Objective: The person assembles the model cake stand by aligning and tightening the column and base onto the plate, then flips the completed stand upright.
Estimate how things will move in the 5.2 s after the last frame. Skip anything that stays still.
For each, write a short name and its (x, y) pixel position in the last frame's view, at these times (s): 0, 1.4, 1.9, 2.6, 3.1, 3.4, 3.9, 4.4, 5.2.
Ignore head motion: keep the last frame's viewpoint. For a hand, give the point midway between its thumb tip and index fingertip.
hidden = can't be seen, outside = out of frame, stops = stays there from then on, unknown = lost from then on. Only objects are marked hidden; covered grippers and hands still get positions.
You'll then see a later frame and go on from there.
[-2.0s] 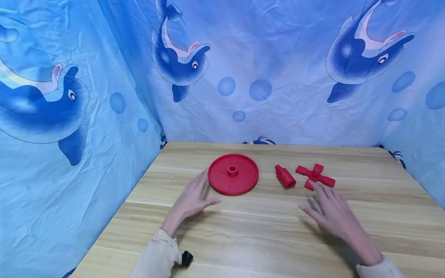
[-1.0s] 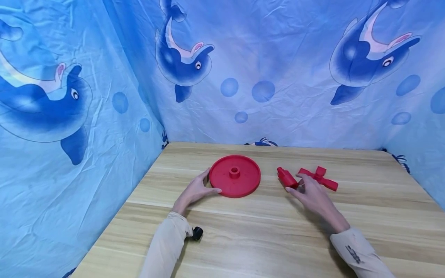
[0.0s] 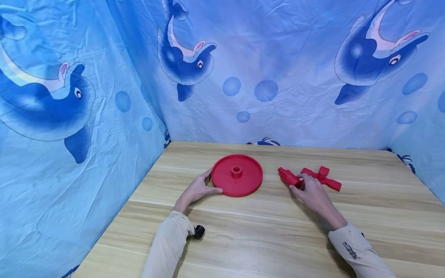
red cylindrical column: (289, 178) (277, 168) (264, 168) (249, 168) (245, 167) (242, 166) (239, 164) stops
right hand: (292, 184) (279, 169) (266, 168) (250, 166) (245, 165) (242, 162) (235, 158) stops

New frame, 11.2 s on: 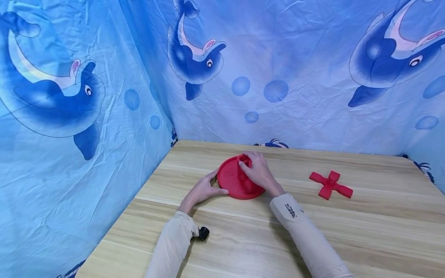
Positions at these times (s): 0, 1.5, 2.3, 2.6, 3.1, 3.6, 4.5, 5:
right hand: (238, 159) (238, 158) (238, 159) (238, 159) (238, 160) (253, 162) (293, 165) (317, 170)

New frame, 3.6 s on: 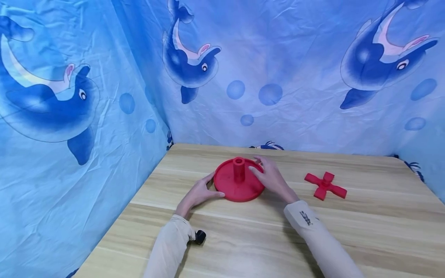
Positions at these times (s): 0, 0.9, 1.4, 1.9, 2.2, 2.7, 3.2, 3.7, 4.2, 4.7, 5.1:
red cross-shaped base: (325, 185) (325, 185) (325, 185) (325, 185) (325, 185) (325, 185) (325, 185) (326, 185) (324, 183) (318, 178) (313, 174)
right hand: (249, 164) (288, 167) (311, 171) (333, 177) (338, 180) (340, 192) (342, 194) (341, 194) (340, 192) (335, 186) (330, 181)

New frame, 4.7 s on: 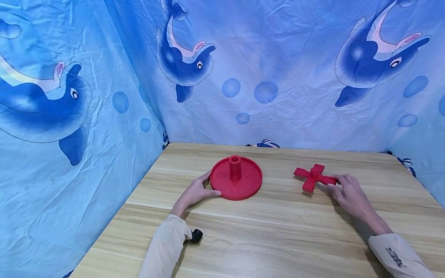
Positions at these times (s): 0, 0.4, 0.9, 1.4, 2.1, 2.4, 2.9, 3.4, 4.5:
red cross-shaped base: (314, 176) (308, 172) (298, 169) (286, 169) (273, 166) (267, 167) (259, 167) (251, 168) (234, 163)
right hand: (330, 184) (325, 178) (312, 176) (301, 175) (286, 172) (281, 171) (272, 171) (263, 170) (246, 159)

